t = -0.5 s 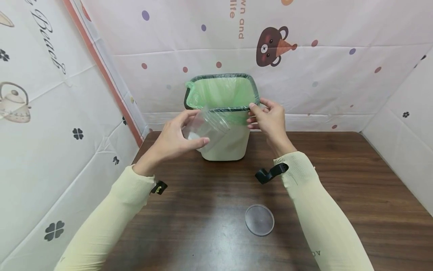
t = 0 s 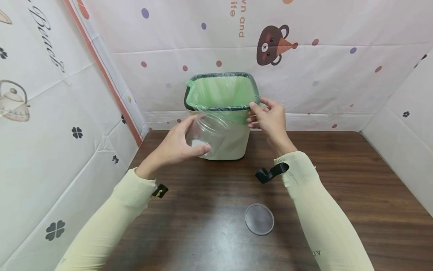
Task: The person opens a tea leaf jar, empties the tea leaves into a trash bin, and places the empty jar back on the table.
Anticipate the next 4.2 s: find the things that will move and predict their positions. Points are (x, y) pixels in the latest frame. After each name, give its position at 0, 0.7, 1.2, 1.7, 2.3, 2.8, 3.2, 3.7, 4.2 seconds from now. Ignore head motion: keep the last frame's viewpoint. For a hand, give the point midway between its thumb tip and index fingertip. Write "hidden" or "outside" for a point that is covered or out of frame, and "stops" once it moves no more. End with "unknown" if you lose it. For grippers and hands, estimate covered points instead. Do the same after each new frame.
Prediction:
clear plastic jar: (207, 134) (208, 143) (209, 149) (212, 156) (212, 167) (212, 174) (213, 180) (214, 187) (217, 195)
left hand: (208, 131) (208, 141) (210, 148) (212, 155) (212, 168) (213, 176) (214, 183) (215, 189) (218, 197)

